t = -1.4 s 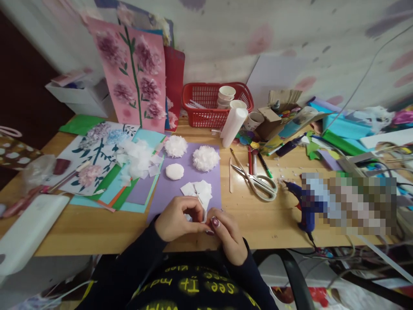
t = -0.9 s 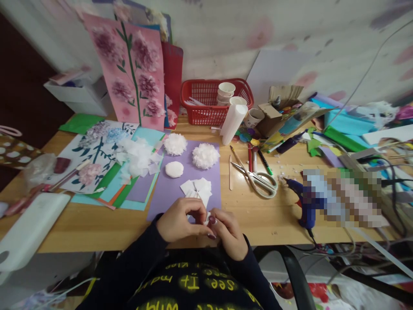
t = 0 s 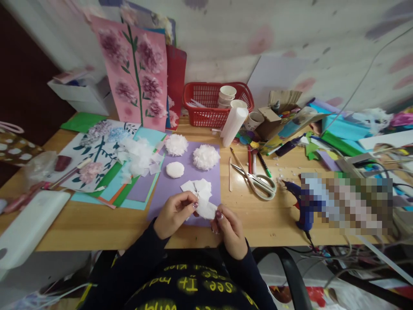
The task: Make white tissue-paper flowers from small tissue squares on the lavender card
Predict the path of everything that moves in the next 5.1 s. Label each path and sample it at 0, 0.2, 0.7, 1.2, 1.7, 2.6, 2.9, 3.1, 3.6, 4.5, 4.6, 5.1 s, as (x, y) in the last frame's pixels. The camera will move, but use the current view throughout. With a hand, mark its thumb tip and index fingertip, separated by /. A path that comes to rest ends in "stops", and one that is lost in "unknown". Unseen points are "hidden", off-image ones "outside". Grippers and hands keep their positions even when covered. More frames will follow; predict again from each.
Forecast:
small white tissue square: (209, 210) (212, 206) (216, 204) (217, 208) (206, 232) (206, 232) (206, 232) (204, 231) (212, 218) (206, 226) (206, 226) (209, 218)
small white tissue square: (201, 205) (201, 201) (202, 202) (207, 199) (210, 199) (208, 200) (193, 189) hidden hidden hidden hidden hidden
left hand: (199, 204)/(196, 211) (197, 199)/(193, 206) (199, 198)/(186, 189) (212, 204)/(201, 197) (214, 201)/(206, 198) (210, 196)/(209, 196) (189, 187)/(188, 186) (189, 200)/(187, 199) (213, 216)/(210, 215) (215, 213)/(205, 227) (214, 209)/(203, 227) (208, 210)/(209, 211)
right hand: (218, 212)/(216, 230) (222, 209)/(217, 224) (225, 203)/(217, 215) (221, 205)/(224, 195) (221, 202)/(219, 206) (215, 208)/(212, 225) (228, 210)/(223, 210) (209, 229)/(213, 220) (213, 216)/(218, 223) (211, 221)/(210, 237) (211, 220)/(210, 237) (215, 215)/(210, 231)

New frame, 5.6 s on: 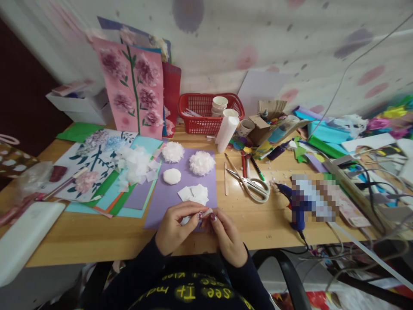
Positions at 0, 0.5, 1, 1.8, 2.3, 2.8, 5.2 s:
left hand: (200, 213)/(209, 213) (201, 216)/(209, 211) (200, 214)/(208, 213) (200, 213)/(203, 213) (201, 217)/(196, 221) (201, 216)/(197, 205) (194, 230)/(192, 231)
right hand: (213, 215)/(202, 223) (213, 215)/(203, 224) (213, 215)/(201, 224) (210, 218)/(201, 221) (211, 215)/(202, 226) (208, 216)/(202, 223) (237, 200)/(235, 188)

